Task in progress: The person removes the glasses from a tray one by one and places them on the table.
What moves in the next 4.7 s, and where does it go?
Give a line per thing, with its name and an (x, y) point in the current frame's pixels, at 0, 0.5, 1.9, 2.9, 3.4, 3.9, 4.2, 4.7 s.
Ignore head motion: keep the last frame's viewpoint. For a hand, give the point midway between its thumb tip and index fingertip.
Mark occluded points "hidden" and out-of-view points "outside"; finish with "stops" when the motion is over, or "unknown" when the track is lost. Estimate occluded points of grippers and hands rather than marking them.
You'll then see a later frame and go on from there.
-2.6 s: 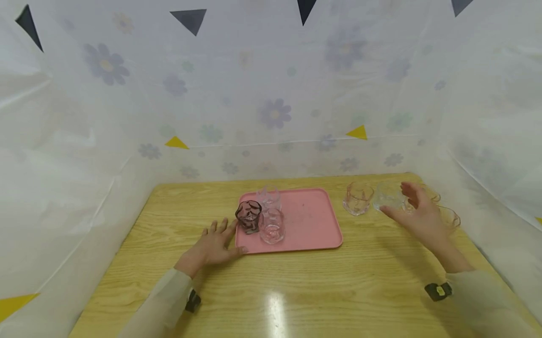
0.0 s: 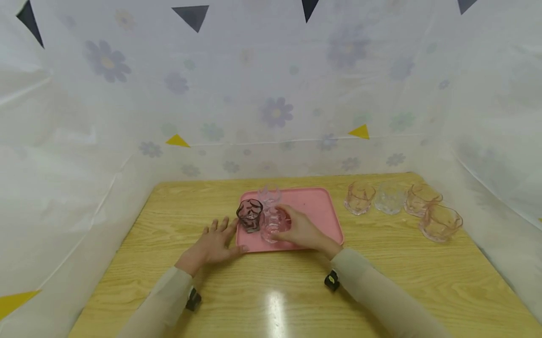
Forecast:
pale pink glass: (274, 225) (274, 225) (313, 216) (364, 215) (384, 218) (396, 219) (401, 220) (403, 221)
right hand: (275, 221) (272, 222) (312, 215) (363, 211) (384, 214) (396, 215) (401, 217) (404, 216)

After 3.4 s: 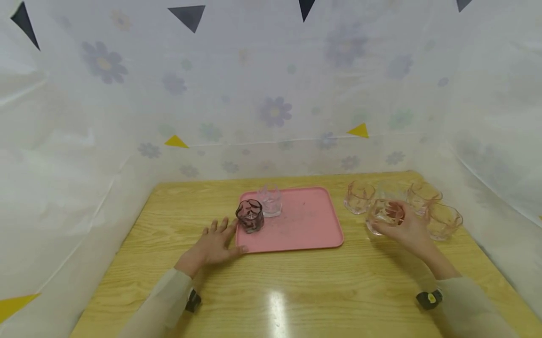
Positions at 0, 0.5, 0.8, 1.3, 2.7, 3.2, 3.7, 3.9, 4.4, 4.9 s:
pale pink glass: (384, 217) (396, 219) (400, 220) stops
right hand: (384, 213) (396, 214) (401, 216) (404, 215) (412, 217) (408, 209) (351, 201) (333, 200) (296, 200) (283, 200)

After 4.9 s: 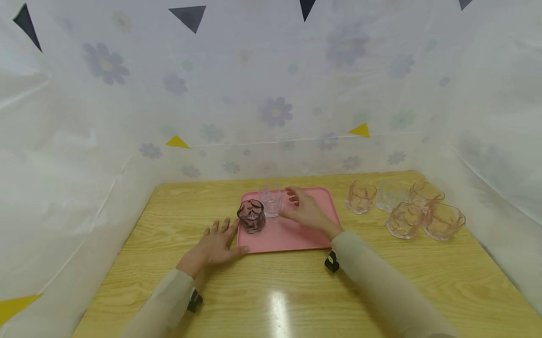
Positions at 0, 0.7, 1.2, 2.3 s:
clear glass: (271, 202) (271, 201) (271, 200) (290, 203)
right hand: (284, 200) (276, 197) (271, 195) (289, 197)

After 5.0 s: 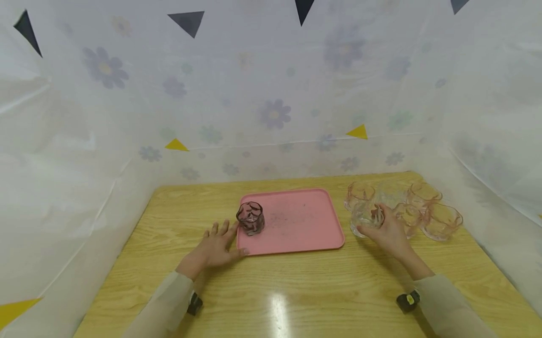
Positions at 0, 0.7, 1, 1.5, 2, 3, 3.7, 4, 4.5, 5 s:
dark smoky glass: (251, 218) (251, 218) (251, 218) (251, 218) (251, 218) (251, 218) (251, 217) (252, 217) (253, 218) (271, 214)
right hand: (369, 213) (371, 213) (375, 216) (361, 210) (314, 207) (265, 215) (254, 215) (252, 216) (254, 217) (274, 213)

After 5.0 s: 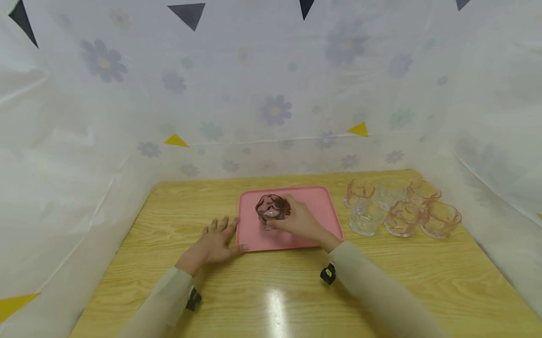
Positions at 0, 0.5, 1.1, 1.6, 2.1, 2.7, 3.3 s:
dark smoky glass: (271, 211) (306, 216) (345, 227) (376, 240) (403, 248) (418, 251) (419, 250)
right hand: (273, 210) (308, 217) (349, 226) (380, 240) (409, 247) (422, 250) (425, 250)

